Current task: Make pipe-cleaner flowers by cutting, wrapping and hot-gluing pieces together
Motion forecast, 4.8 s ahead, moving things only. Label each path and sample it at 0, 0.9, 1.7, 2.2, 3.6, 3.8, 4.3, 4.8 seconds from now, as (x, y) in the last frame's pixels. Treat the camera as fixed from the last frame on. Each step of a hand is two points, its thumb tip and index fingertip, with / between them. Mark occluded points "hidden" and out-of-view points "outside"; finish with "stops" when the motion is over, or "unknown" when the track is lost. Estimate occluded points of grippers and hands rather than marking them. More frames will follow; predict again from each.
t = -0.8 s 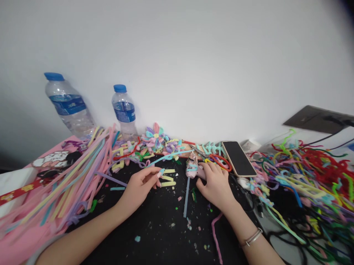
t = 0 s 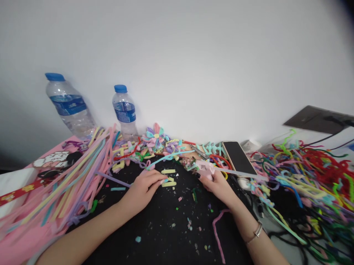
pink hot glue gun: (204, 169) (199, 176) (199, 176) (199, 176) (197, 171) (195, 171) (199, 172) (199, 172)
small light blue pipe-cleaner bud: (165, 180) (167, 178) (167, 178) (166, 178) (162, 172) (162, 172) stops
left hand: (162, 179)/(169, 180) (164, 176)/(164, 178) (164, 177)/(164, 178) (164, 178)/(163, 178) (158, 172)/(160, 169) (159, 172)/(159, 169) (159, 172)/(160, 170) (161, 174)/(163, 171)
right hand: (199, 176)/(201, 178) (192, 183)/(194, 187) (191, 184)/(194, 189) (190, 184)/(195, 190) (205, 176)/(202, 165) (197, 174)/(195, 173) (172, 177)/(172, 178) (181, 184)/(178, 186)

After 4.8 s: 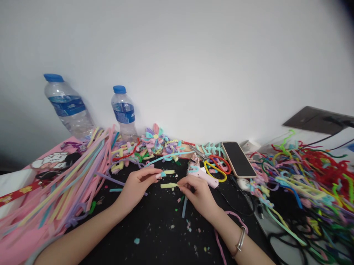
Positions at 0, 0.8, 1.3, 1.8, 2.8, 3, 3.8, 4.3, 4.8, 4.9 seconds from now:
small light blue pipe-cleaner bud: (163, 174) (167, 188) stops
short yellow pipe-cleaner piece: (173, 185) (170, 192) stops
left hand: (160, 175)/(162, 172) (165, 187)/(166, 186) (166, 188)/(167, 188) (167, 188)/(166, 189) (167, 190)/(167, 191) (167, 190)/(167, 190) (167, 188)/(166, 198) (167, 189)/(167, 199) (166, 185)/(167, 196) (167, 186)/(167, 197)
right hand: (180, 185)/(177, 187) (178, 189)/(178, 190) (178, 189)/(178, 190) (176, 191)/(176, 193) (176, 192)/(176, 196) (177, 191)/(177, 195) stops

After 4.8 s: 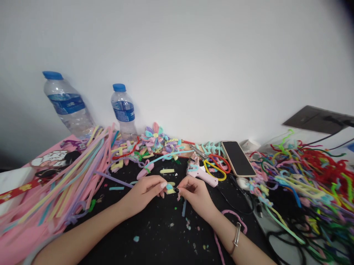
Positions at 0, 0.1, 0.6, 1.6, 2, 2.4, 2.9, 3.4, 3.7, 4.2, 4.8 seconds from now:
small light blue pipe-cleaner bud: (168, 187) (168, 188) (168, 190) (168, 191) (168, 191) (168, 192) (168, 193) (168, 192) (167, 194) (165, 191) (171, 178)
short yellow pipe-cleaner piece: (171, 191) (171, 192) (170, 194) (172, 187) (171, 188) (170, 188) (170, 189) (170, 188) (170, 189) (171, 186) (171, 182)
left hand: (166, 183)/(166, 194) (167, 184)/(167, 195) (167, 187)/(164, 201) (170, 190)/(170, 196) (169, 190)/(170, 195) (170, 191)/(170, 196) (170, 191)/(170, 197) (170, 192)/(170, 197) (169, 191)/(169, 197) (168, 184)/(167, 191) (160, 174)/(164, 183)
right hand: (176, 189)/(179, 192) (175, 190)/(178, 192) (175, 190)/(178, 195) (178, 189)/(175, 189) (177, 188)/(175, 194) (176, 191)/(174, 194) (176, 192)/(173, 195) (177, 192)/(174, 195) (176, 192)/(173, 195) (178, 190)/(173, 186) (180, 184)/(177, 187)

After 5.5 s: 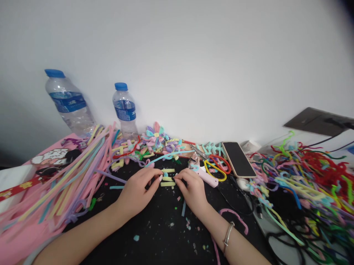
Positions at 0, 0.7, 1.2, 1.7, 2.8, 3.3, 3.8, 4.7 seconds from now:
long light blue pipe cleaner: (169, 155) (169, 154) (183, 172) (208, 188) (221, 198) (219, 191) (216, 185) (217, 186)
left hand: (159, 177)/(163, 176) (152, 163)/(152, 155) (157, 179)/(161, 180) (168, 188)/(168, 190) (173, 209)/(161, 217) (170, 190)/(163, 202) (172, 193)/(167, 204) (171, 193)/(166, 204)
right hand: (176, 177)/(174, 181) (178, 180)/(173, 182) (176, 189)/(173, 181) (179, 187)/(179, 191) (171, 196)/(174, 210) (176, 190)/(176, 201) (179, 189)/(177, 202) (178, 190)/(176, 199)

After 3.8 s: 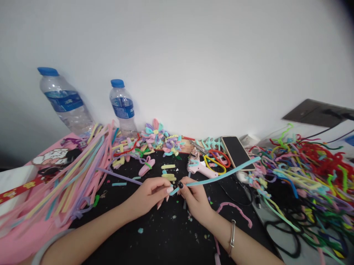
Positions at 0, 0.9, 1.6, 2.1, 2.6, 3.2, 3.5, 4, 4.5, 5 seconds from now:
long light blue pipe cleaner: (216, 178) (217, 179) (193, 162) (199, 163) (190, 161) (194, 164) (199, 162) (187, 162) (189, 161) (192, 158)
left hand: (173, 188)/(169, 198) (172, 188)/(167, 198) (172, 197)/(162, 205) (174, 198)/(168, 204) (173, 208)/(168, 211) (175, 196)/(170, 202) (177, 195)/(172, 203) (175, 201)/(167, 211) (175, 193)/(170, 204) (175, 194)/(169, 203)
right hand: (180, 184)/(179, 196) (179, 184)/(177, 193) (173, 192)/(177, 201) (176, 187)/(180, 200) (170, 195)/(174, 204) (175, 187)/(182, 197) (177, 185)/(182, 196) (171, 193)/(178, 202) (174, 187)/(179, 200) (175, 188)/(178, 199)

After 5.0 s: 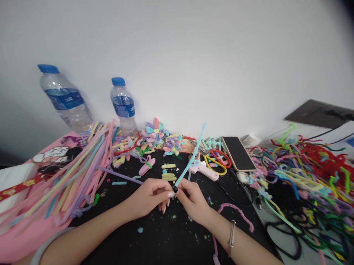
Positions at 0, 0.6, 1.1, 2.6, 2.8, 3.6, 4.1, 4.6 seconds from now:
long light blue pipe cleaner: (193, 158) (187, 154) (180, 155) (179, 152) (182, 153) (222, 188) (224, 214) (223, 204)
left hand: (175, 194)/(169, 203) (177, 193)/(170, 202) (178, 198)/(169, 206) (175, 195)/(170, 202) (173, 195)/(169, 203) (169, 194)/(167, 202) (172, 190)/(174, 191) (173, 188)/(171, 193)
right hand: (175, 188)/(179, 199) (177, 187)/(180, 199) (172, 190)/(175, 203) (173, 195)/(178, 202) (173, 194)/(177, 201) (176, 189)/(182, 197) (177, 188)/(181, 198) (180, 183)/(183, 194)

